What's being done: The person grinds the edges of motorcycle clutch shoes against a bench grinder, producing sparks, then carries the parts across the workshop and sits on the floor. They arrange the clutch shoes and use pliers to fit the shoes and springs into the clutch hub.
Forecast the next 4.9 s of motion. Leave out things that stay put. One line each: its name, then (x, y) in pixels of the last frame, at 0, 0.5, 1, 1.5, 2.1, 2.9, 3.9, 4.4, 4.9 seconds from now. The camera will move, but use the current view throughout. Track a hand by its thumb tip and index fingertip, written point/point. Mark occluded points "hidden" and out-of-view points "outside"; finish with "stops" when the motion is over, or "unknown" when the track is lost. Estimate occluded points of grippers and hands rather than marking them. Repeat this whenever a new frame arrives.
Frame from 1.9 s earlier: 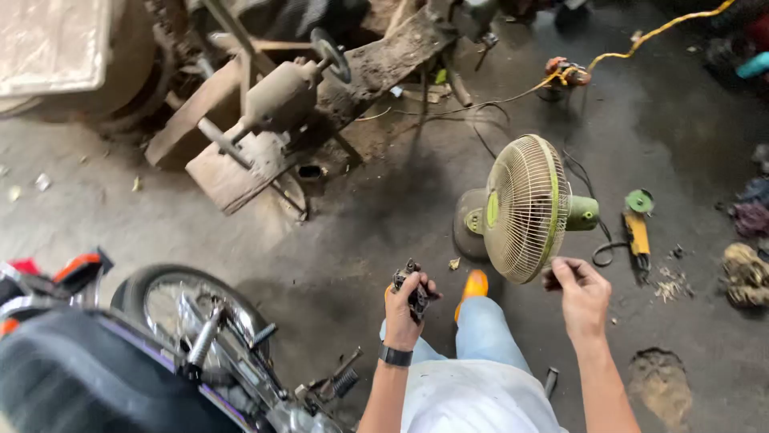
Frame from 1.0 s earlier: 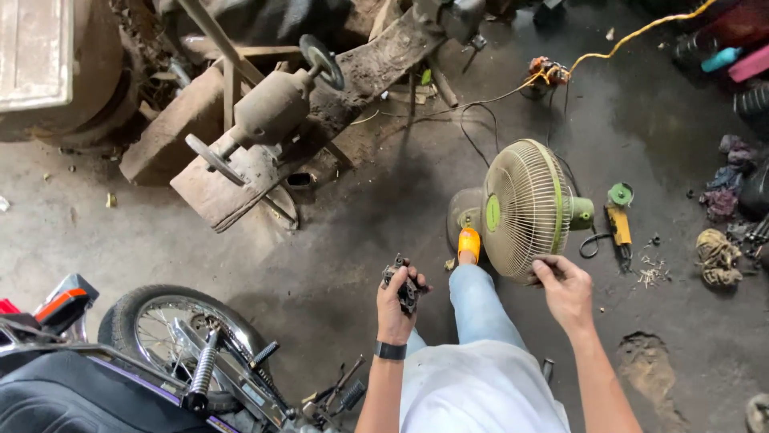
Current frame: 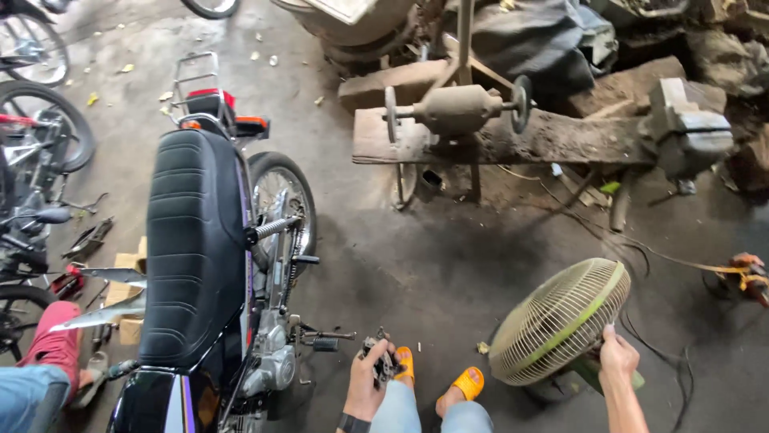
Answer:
green electric fan: (560, 322) (488, 257) (437, 201) (433, 197) (433, 191) stops
bunch of metal clutch shoes: (380, 358) (357, 338) (339, 295) (356, 248) (344, 166) (353, 174) (373, 165) (372, 165) (363, 165)
curved metal clutch shoe: hidden hidden hidden hidden hidden hidden (389, 172) (388, 173) (413, 151)
left hand: (381, 343)/(387, 340) (356, 323)/(364, 322) (344, 284)/(348, 283) (358, 235)/(364, 238) (348, 161)/(352, 162) (354, 168)/(360, 171) (380, 163)/(380, 164) (379, 163)/(381, 164) (368, 160)/(372, 162)
right hand: (608, 325)/(605, 330) (539, 255)/(537, 266) (465, 200)/(462, 210) (462, 203)/(460, 208) (385, 131)/(398, 134) (449, 170)/(459, 176) (401, 171)/(396, 175) (397, 168)/(394, 172) (412, 142)/(416, 144)

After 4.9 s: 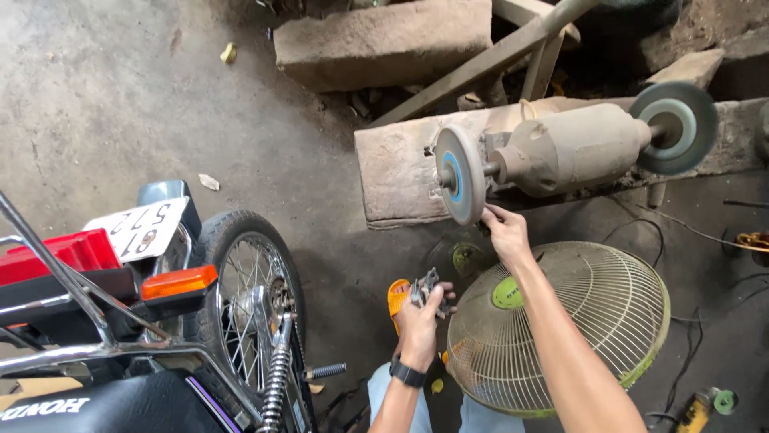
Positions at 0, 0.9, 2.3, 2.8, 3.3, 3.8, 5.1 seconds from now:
bunch of metal clutch shoes: (429, 293) (423, 296) (421, 293) (435, 297) (427, 289) (456, 307) (428, 294)
curved metal clutch shoe: (484, 221) (492, 218) (491, 220) (501, 252) (498, 224) (488, 285) hidden
left hand: (438, 288)/(440, 280) (431, 289)/(435, 281) (430, 288)/(432, 279) (444, 292)/(444, 282) (437, 286)/(436, 280) (477, 310)/(460, 285) (434, 286)/(438, 279)
right hand: (482, 208)/(481, 202) (491, 206)/(487, 197) (495, 204)/(496, 196) (514, 247)/(500, 238) (500, 208)/(494, 199) (508, 277)/(486, 268) (501, 220)/(498, 213)

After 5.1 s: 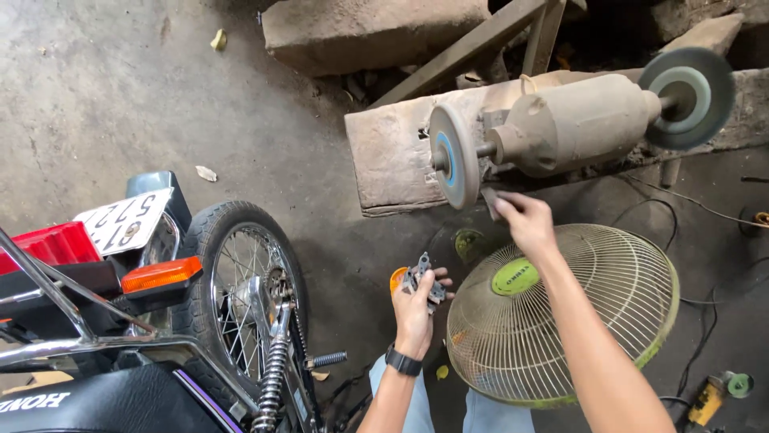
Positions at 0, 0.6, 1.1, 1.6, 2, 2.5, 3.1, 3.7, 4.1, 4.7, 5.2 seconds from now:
bunch of metal clutch shoes: (423, 281) (395, 296) (432, 280) (454, 270) (442, 271) (400, 276) (419, 287) (419, 289) (449, 289) (433, 292) (422, 294)
curved metal clutch shoe: (491, 202) (493, 195) (508, 253) (472, 264) hidden hidden hidden hidden hidden hidden hidden
curved metal clutch shoe: hidden hidden hidden hidden (490, 255) (487, 196) (493, 204) (495, 199) (491, 251) (484, 198) (488, 207)
left hand: (429, 273)/(433, 266) (402, 289)/(408, 281) (440, 279)/(439, 269) (465, 278)/(468, 249) (460, 274)/(456, 257) (408, 271)/(413, 271) (446, 290)/(437, 279) (446, 293)/(435, 285) (477, 288)/(459, 279) (458, 292)/(441, 278) (445, 291)/(428, 280)
right hand: (499, 202)/(497, 195) (491, 176)/(486, 179) (526, 246)/(504, 238) (475, 284)/(480, 257) (506, 254)/(495, 244) (483, 183)/(480, 180) (496, 193)/(488, 185) (497, 188)/(491, 180) (511, 245)/(489, 234) (482, 190)/(480, 180) (491, 201)/(489, 189)

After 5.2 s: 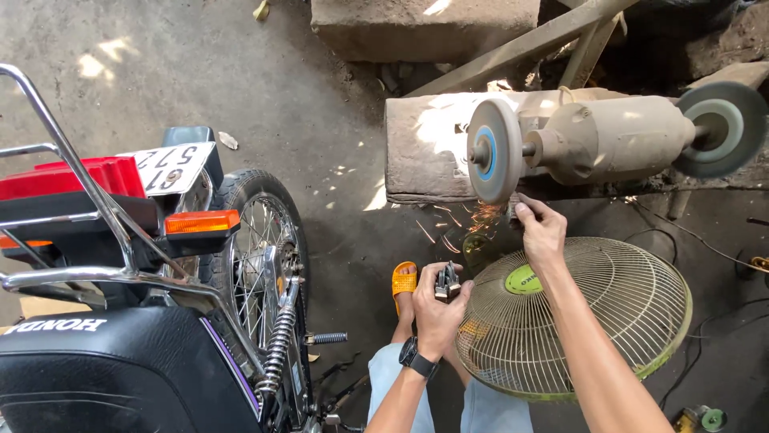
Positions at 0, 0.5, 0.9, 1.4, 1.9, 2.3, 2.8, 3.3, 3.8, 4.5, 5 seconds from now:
bunch of metal clutch shoes: (447, 283) (453, 288) (497, 300) (463, 258) (464, 254) (431, 262) (428, 265) (439, 268) (426, 271) (466, 273) (461, 273)
curved metal clutch shoe: (514, 210) (498, 226) (501, 269) hidden hidden hidden hidden hidden hidden hidden hidden
curved metal clutch shoe: hidden hidden hidden (503, 276) (527, 252) (510, 206) (516, 209) (530, 228) (525, 209) (529, 261) (515, 203)
left hand: (470, 282)/(455, 269) (476, 290)/(462, 280) (505, 306)/(502, 288) (484, 261)/(477, 260) (483, 258)/(479, 254) (455, 265)/(450, 266) (451, 266)/(446, 266) (462, 269)/(456, 270) (446, 272)/(439, 270) (468, 267)/(473, 255) (464, 270)/(468, 255)
right hand: (519, 205)/(518, 193) (508, 227)/(505, 216) (520, 274)/(504, 258) (528, 273)/(512, 271) (542, 251)/(530, 237) (509, 190)/(504, 187) (521, 195)/(514, 187) (546, 225)/(528, 213) (531, 192)/(521, 184) (551, 261)/(526, 249) (516, 194)/(511, 184)

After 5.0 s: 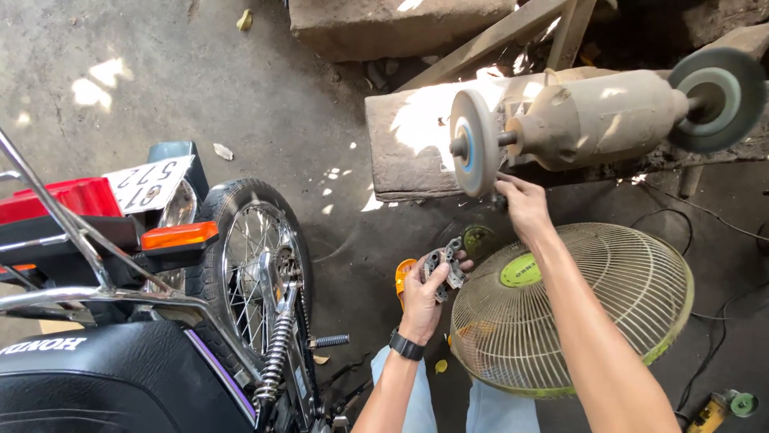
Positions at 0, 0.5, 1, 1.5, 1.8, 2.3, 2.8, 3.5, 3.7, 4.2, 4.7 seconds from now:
bunch of metal clutch shoes: (443, 267) (442, 270) (454, 269) (449, 268) (434, 269) (414, 260) (407, 259) (417, 265) (412, 265) (452, 275) (468, 267)
curved metal clutch shoe: (500, 192) (468, 260) (473, 257) hidden hidden hidden hidden hidden hidden hidden hidden
curved metal clutch shoe: hidden hidden hidden (454, 301) (515, 243) (500, 188) (507, 193) (507, 196) (501, 187) (488, 228) hidden
left hand: (445, 264)/(450, 249) (411, 253)/(451, 245) (411, 261)/(458, 243) (428, 255)/(445, 249) (437, 258)/(445, 260) (424, 255)/(426, 251) (424, 260)/(420, 249) (434, 265)/(429, 257) (430, 266)/(424, 257) (471, 279)/(455, 263) (480, 268)/(474, 260)
right hand: (499, 183)/(495, 173) (474, 278)/(470, 247) (470, 290)/(480, 269) (466, 326)/(469, 307) (530, 255)/(519, 240) (492, 176)/(488, 173) (500, 175)/(494, 176) (515, 195)/(506, 187) (496, 175)/(494, 173) (504, 227)/(496, 220) (531, 268)/(520, 265)

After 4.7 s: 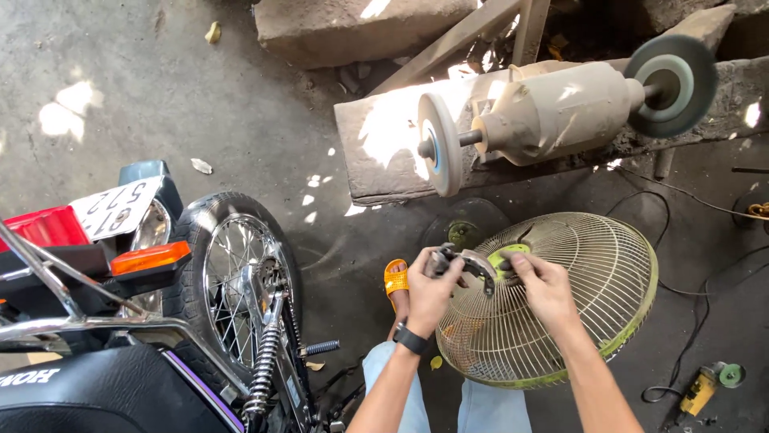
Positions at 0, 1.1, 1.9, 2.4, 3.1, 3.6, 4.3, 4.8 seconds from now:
green electric fan: (548, 300) (548, 300) (548, 300) (548, 300) (548, 300) (548, 300) (548, 300) (540, 285)
bunch of metal clutch shoes: (449, 262) (407, 263) (394, 267) (410, 264) (427, 263) (413, 275) (404, 282) (483, 301)
curved metal clutch shoe: (481, 269) (473, 191) (473, 191) (487, 212) (474, 207) (523, 179) (513, 184) hidden
left hand: (461, 262)/(454, 254) (423, 260)/(421, 252) (409, 265)/(407, 257) (427, 261)/(423, 252) (432, 251)/(437, 245) (415, 271)/(418, 254) (405, 278)/(407, 266) (492, 299)/(483, 281)
right hand: (512, 258)/(502, 256) (466, 177)/(466, 171) (473, 175)/(471, 168) (504, 205)/(490, 197) (478, 209)/(474, 201) (533, 171)/(542, 157) (521, 176)/(522, 162) (573, 303)/(600, 292)

